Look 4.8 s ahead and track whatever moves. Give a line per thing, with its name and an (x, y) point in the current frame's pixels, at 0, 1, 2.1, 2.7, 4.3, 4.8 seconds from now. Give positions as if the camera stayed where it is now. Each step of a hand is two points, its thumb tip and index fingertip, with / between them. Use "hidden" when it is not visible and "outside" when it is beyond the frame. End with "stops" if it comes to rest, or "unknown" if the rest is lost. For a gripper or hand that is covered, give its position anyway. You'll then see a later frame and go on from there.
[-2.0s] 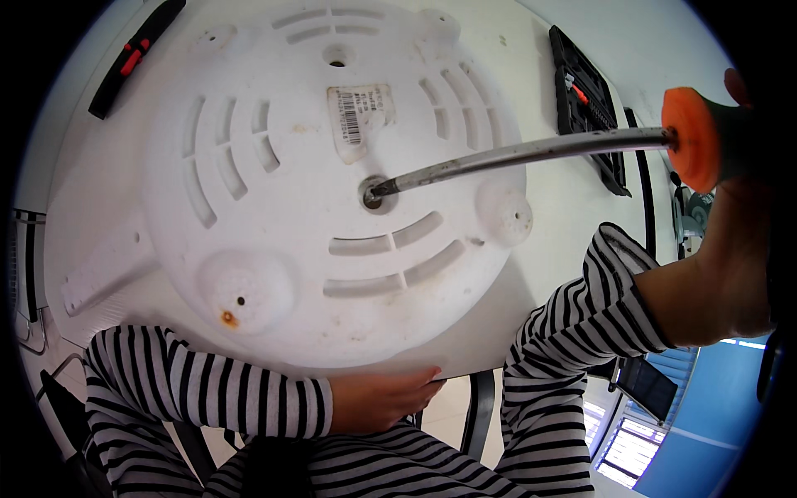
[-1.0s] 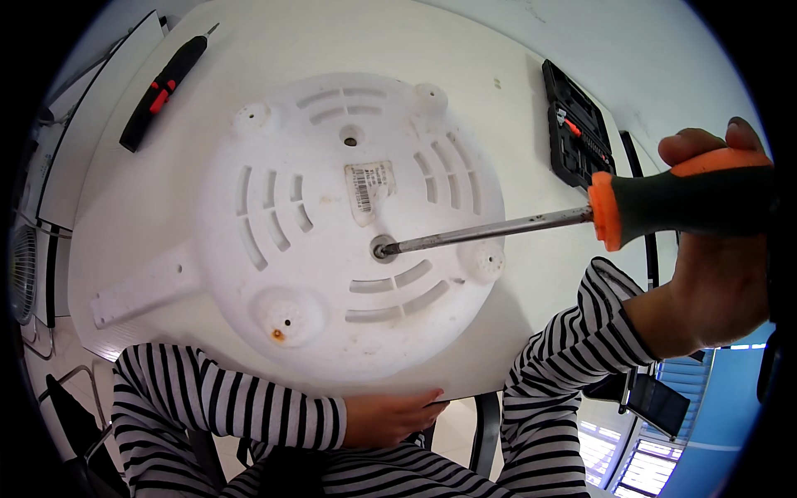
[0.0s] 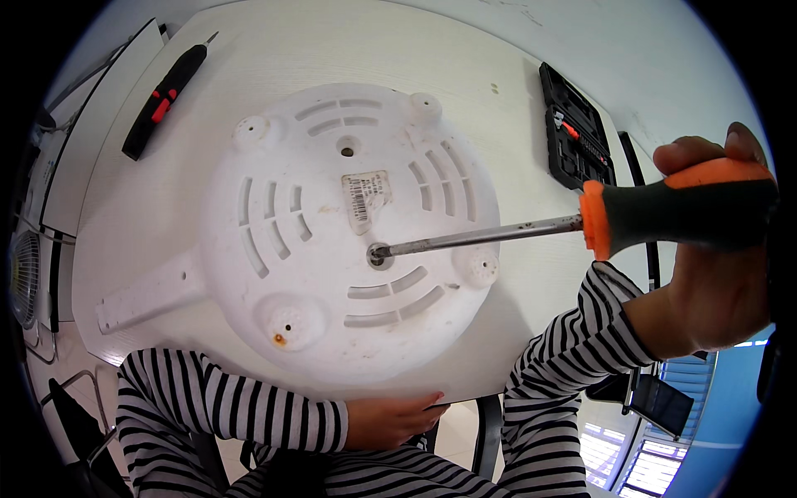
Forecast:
orange and dark green screwdriver: (575, 223) (666, 245) (669, 274) (666, 202) hidden (263, 141)
long silver screw: (376, 254) (341, 293) (375, 346) (300, 224) hidden (182, 197)

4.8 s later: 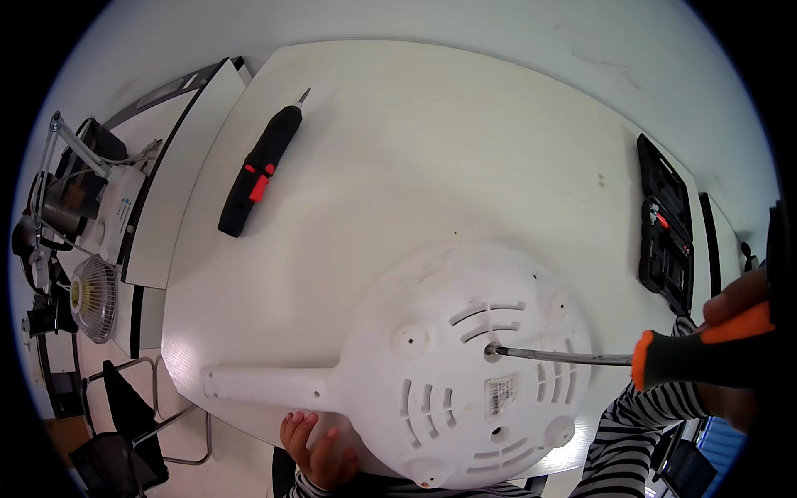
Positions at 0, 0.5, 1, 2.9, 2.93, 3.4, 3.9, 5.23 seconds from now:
orange and dark green screwdriver: (625, 361) (610, 369) (617, 385) hidden hidden (692, 443) hidden hidden
long silver screw: (494, 350) (508, 351) hidden hidden hidden (538, 420) (563, 399) outside
left hand: (348, 449)/(323, 428) (349, 450)/(334, 430) (359, 443)/(344, 425) (326, 452)/(318, 436) (326, 451)/(318, 436) (324, 447)/(314, 435) outside outside

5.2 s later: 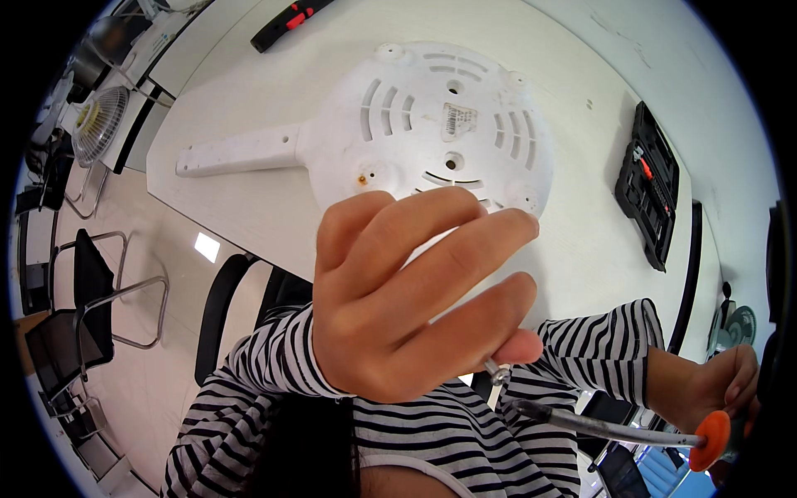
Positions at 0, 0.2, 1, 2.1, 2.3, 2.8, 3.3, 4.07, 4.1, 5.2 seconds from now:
orange and dark green screwdriver: hidden hidden (728, 254) (657, 237) (656, 233) (688, 313) (656, 418) (628, 426) (627, 426) (603, 416)
long silver screw: (494, 370) (497, 370) hidden hidden hidden hidden (583, 460) (566, 414) (565, 418) (567, 456)
long silver screw: hidden hidden (698, 228) hidden hidden (726, 313) (672, 433) (637, 477) (631, 479) (578, 472)
left hand: (554, 359)/(494, 277) (552, 359)/(490, 277) (492, 343)/(526, 330) (510, 347)/(535, 330) (513, 343)/(540, 324) (522, 330)/(540, 319) (606, 453)/(579, 432) (594, 404)/(569, 382) (596, 407)/(570, 382) (596, 447)/(582, 400)

